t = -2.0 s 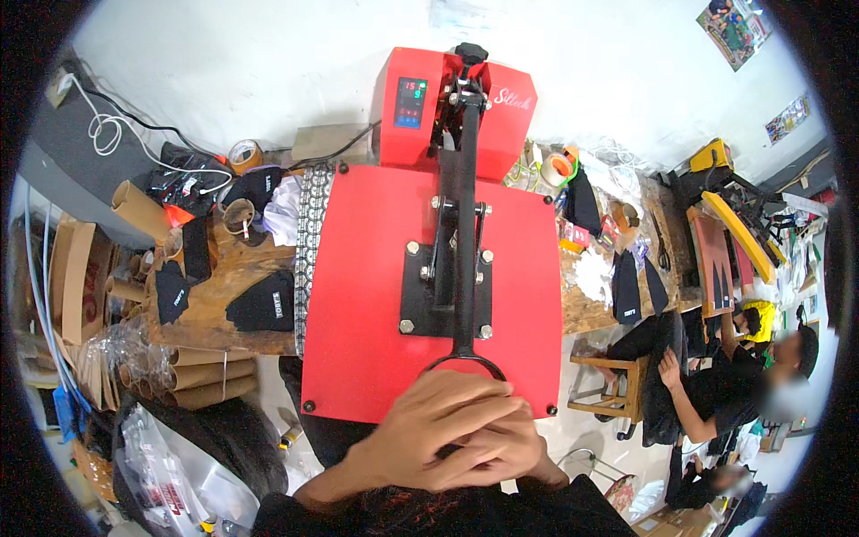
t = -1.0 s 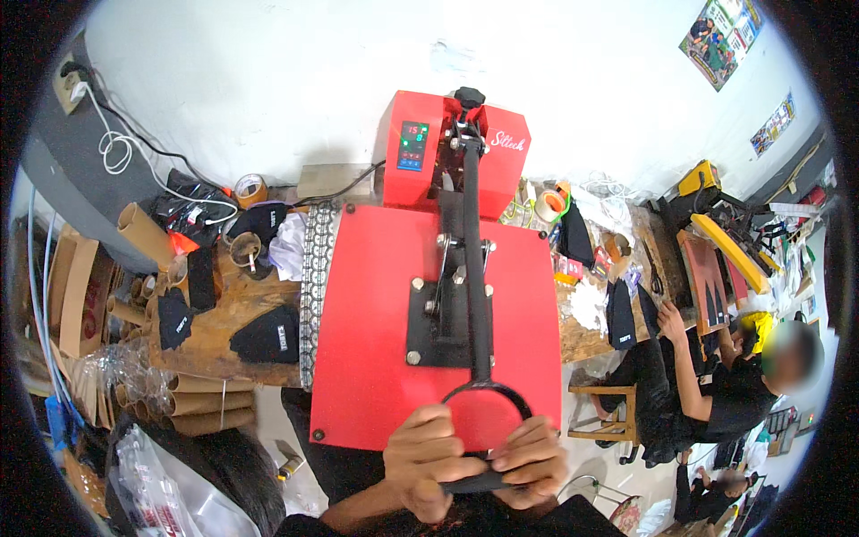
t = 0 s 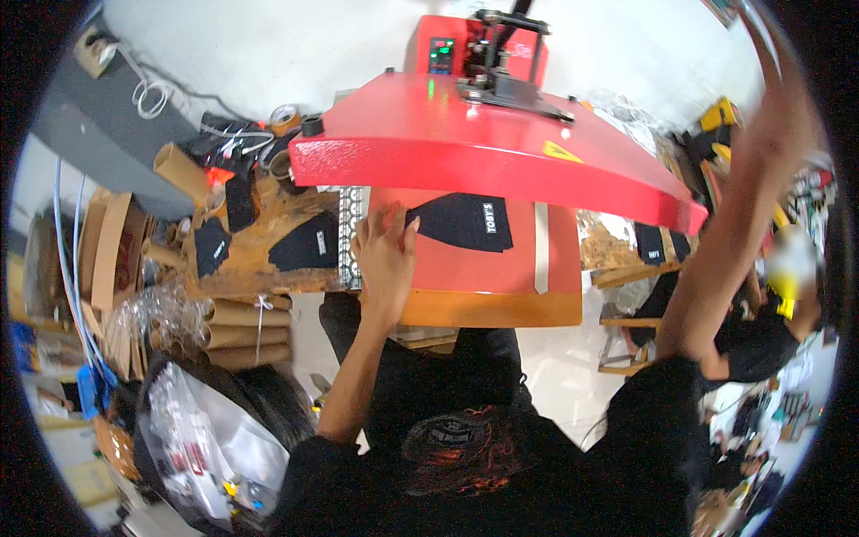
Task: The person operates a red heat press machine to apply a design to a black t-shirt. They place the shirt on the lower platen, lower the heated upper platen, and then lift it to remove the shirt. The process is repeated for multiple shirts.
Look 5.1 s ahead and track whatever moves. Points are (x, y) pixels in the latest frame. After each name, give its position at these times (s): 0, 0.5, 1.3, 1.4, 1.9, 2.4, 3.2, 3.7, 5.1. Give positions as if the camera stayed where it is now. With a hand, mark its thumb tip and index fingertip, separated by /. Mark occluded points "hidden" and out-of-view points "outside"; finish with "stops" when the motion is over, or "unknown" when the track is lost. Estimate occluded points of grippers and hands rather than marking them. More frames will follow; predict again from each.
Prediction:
black fabric piece with white logo: (463, 222) (465, 239) (464, 236) (465, 237) (468, 239) (463, 237) (465, 237) (365, 226) (312, 248)
left hand: (413, 224)/(403, 209) (410, 225)/(405, 213) (420, 221)/(412, 207) (420, 221)/(413, 205) (420, 220)/(421, 205) (414, 210)/(412, 195) (410, 214)/(412, 197) (319, 211)/(318, 214) (417, 243)/(404, 218)
right hand: (754, 44)/(729, 19) (463, 373)/(463, 371) (440, 374)/(443, 368) (440, 372)/(443, 366) (440, 372)/(441, 365) (440, 370)/(442, 363) (440, 366)/(442, 361) (444, 364)/(447, 360) (518, 238)/(520, 231)

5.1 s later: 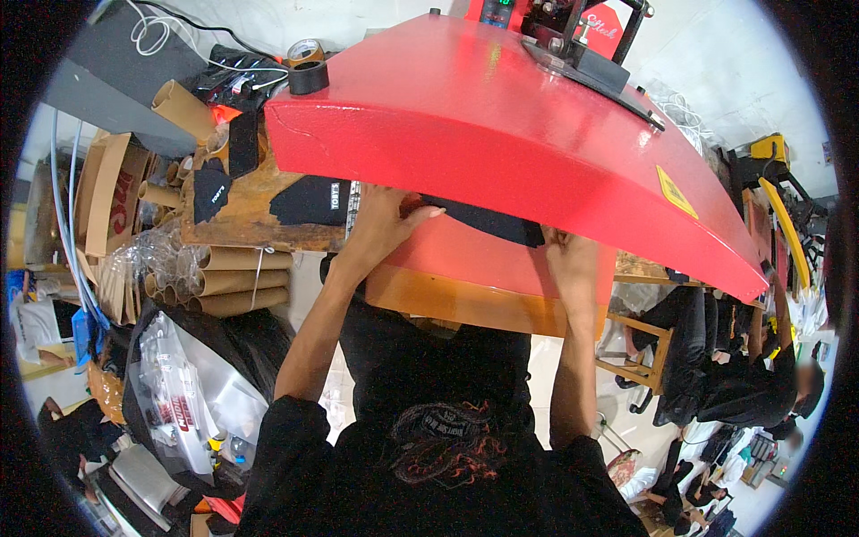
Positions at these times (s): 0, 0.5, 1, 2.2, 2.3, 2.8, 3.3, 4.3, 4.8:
black fabric piece: (486, 220) (496, 227) (497, 233) (507, 245) (507, 245) (493, 229) (492, 228) stops
left hand: (436, 216)/(424, 183) (436, 208)/(425, 181) (418, 204)/(414, 181) (402, 229)/(394, 203) (402, 231)/(394, 205) (421, 210)/(416, 182) (423, 200)/(419, 180) (347, 236)/(339, 210) (350, 243)/(341, 215)
right hand: (550, 230)/(553, 222) (553, 234)/(556, 224) (526, 246)/(542, 232) (601, 278)/(607, 269) (603, 280)/(607, 272) (562, 247)/(555, 240) (558, 241)/(551, 236) (629, 271)/(625, 266) (619, 237)/(625, 236)

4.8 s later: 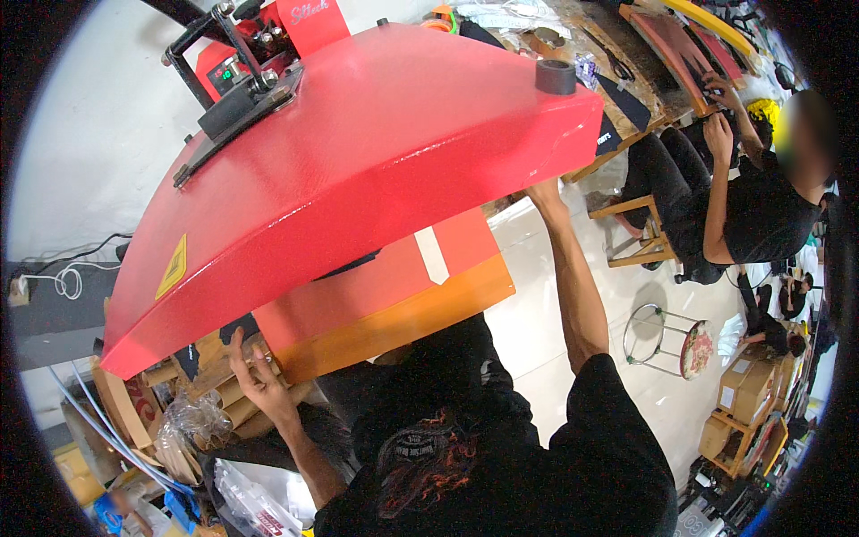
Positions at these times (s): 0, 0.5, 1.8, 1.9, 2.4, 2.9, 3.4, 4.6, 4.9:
black fabric piece: (349, 266) (349, 266) (349, 266) (349, 266) (349, 266) (349, 266) (363, 254) hidden hidden
flat wooden stick: (431, 255) (431, 255) (431, 255) (431, 255) (431, 255) (431, 255) (431, 255) (411, 269) (395, 280)
small white logo transfer label: hidden hidden (365, 274) (363, 278) (359, 332) (362, 296) hidden hidden hidden
left hand: (255, 350)/(239, 333) (262, 355)/(247, 338) (348, 308)/(337, 284) (347, 310)/(337, 289) (334, 331)/(366, 339) (360, 317)/(367, 317) (329, 281)/(316, 262) (356, 273)/(347, 254) (356, 276)/(345, 258)
right hand: (508, 159)/(515, 152) (496, 154)/(505, 135) (377, 274)/(366, 261) (370, 280)/(361, 263) (370, 331)/(361, 327) (362, 280)/(359, 272) (391, 184)/(391, 169) (419, 250)/(415, 247) (397, 258)/(394, 264)

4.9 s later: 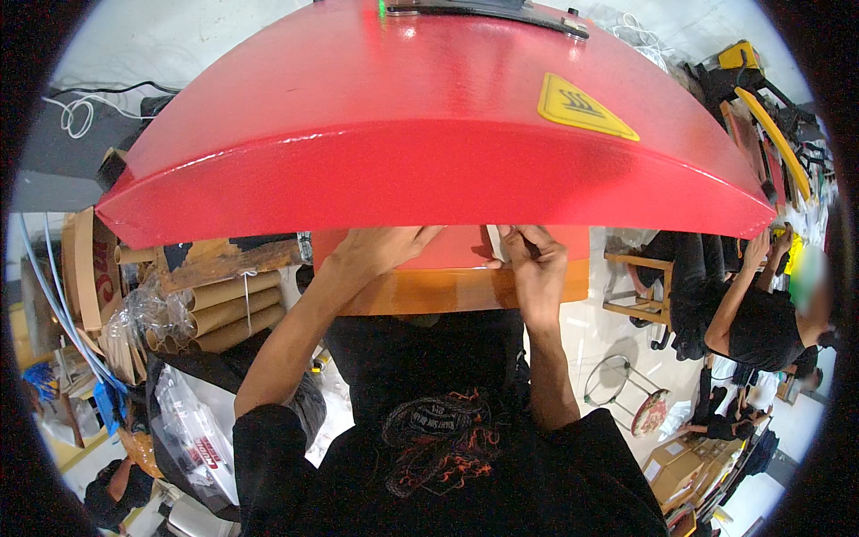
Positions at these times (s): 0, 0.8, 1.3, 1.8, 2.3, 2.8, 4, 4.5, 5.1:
red heat press upper platen with handle: (432, 114) (432, 114) (432, 114) (432, 114) (432, 114) (432, 114) (432, 114) (420, 139) (404, 174)
flat wooden stick: (495, 243) (492, 250) (494, 251) (496, 251) (581, 246) (572, 259) stops
left hand: (445, 223)/(435, 200) (432, 225)/(427, 204) (435, 223)/(429, 203) (435, 224)/(427, 204) (429, 228)/(425, 208) (410, 238)/(414, 212) (283, 320)/(268, 295) (266, 385)/(239, 351) (686, 391)/(646, 321)
right hand: (506, 224)/(495, 228) (501, 237)/(491, 227) (501, 234)/(490, 227) (502, 236)/(493, 229) (597, 243)/(600, 235) (603, 233)/(610, 227) (528, 315)/(513, 309) unknown

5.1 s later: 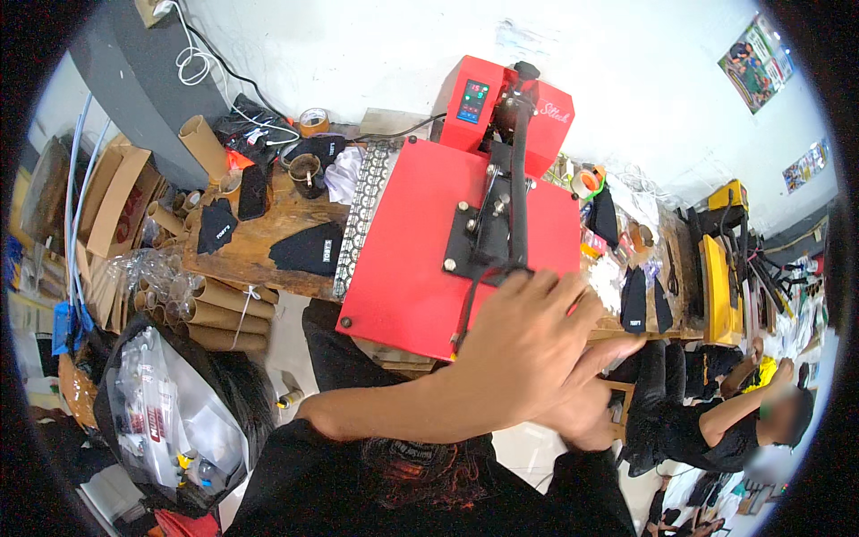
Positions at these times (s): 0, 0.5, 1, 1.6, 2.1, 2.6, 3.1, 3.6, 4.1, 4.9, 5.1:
red heat press upper platen with handle: (463, 248) (465, 252) (472, 257) (488, 254) (503, 252) (490, 205) stops
black fabric piece: (461, 269) (461, 269) (461, 269) (461, 269) (461, 269) (461, 269) (467, 271) (468, 271) (467, 270) (424, 249) (360, 236)
small white logo transfer label: (489, 268) (489, 268) (489, 268) (489, 268) (489, 268) (489, 268) (489, 268) (489, 268) (489, 268) (445, 251) (381, 236)
left hand: (605, 356)/(580, 319) (543, 360)/(531, 308) (483, 358)/(488, 324) (489, 338)/(501, 310) (272, 350)/(270, 306) (413, 259)/(406, 240) (416, 258)/(414, 249) (422, 252)/(417, 238) (426, 251)/(424, 241) (387, 226)/(385, 219) (324, 223)/(324, 223)
right hand: (459, 382)/(481, 357) (447, 384)/(457, 363) (478, 389)/(486, 353) (531, 355)/(507, 346) (705, 34)/(678, 29) unknown

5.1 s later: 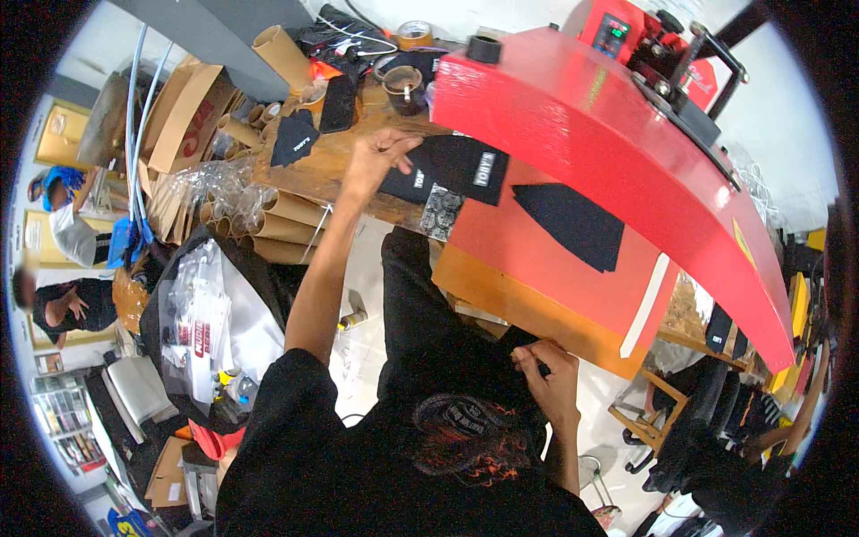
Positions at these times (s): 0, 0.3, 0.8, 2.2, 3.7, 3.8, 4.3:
black fabric piece: (458, 165) (405, 172) (399, 181) stops
small white logo transfer label: (483, 169) (424, 169) (425, 176) stops
left hand: (416, 145)/(415, 145) (379, 158)/(372, 161) (442, 193)/(432, 163) (528, 224)/(537, 206) (475, 251)/(468, 205) (477, 254)/(471, 209) (533, 256)/(553, 230)
right hand: (519, 349)/(522, 356) (512, 345)/(516, 352) (637, 346)/(637, 346) (677, 294)/(682, 289) (692, 298)/(697, 295) (693, 298)/(697, 294) (708, 292)/(713, 289)

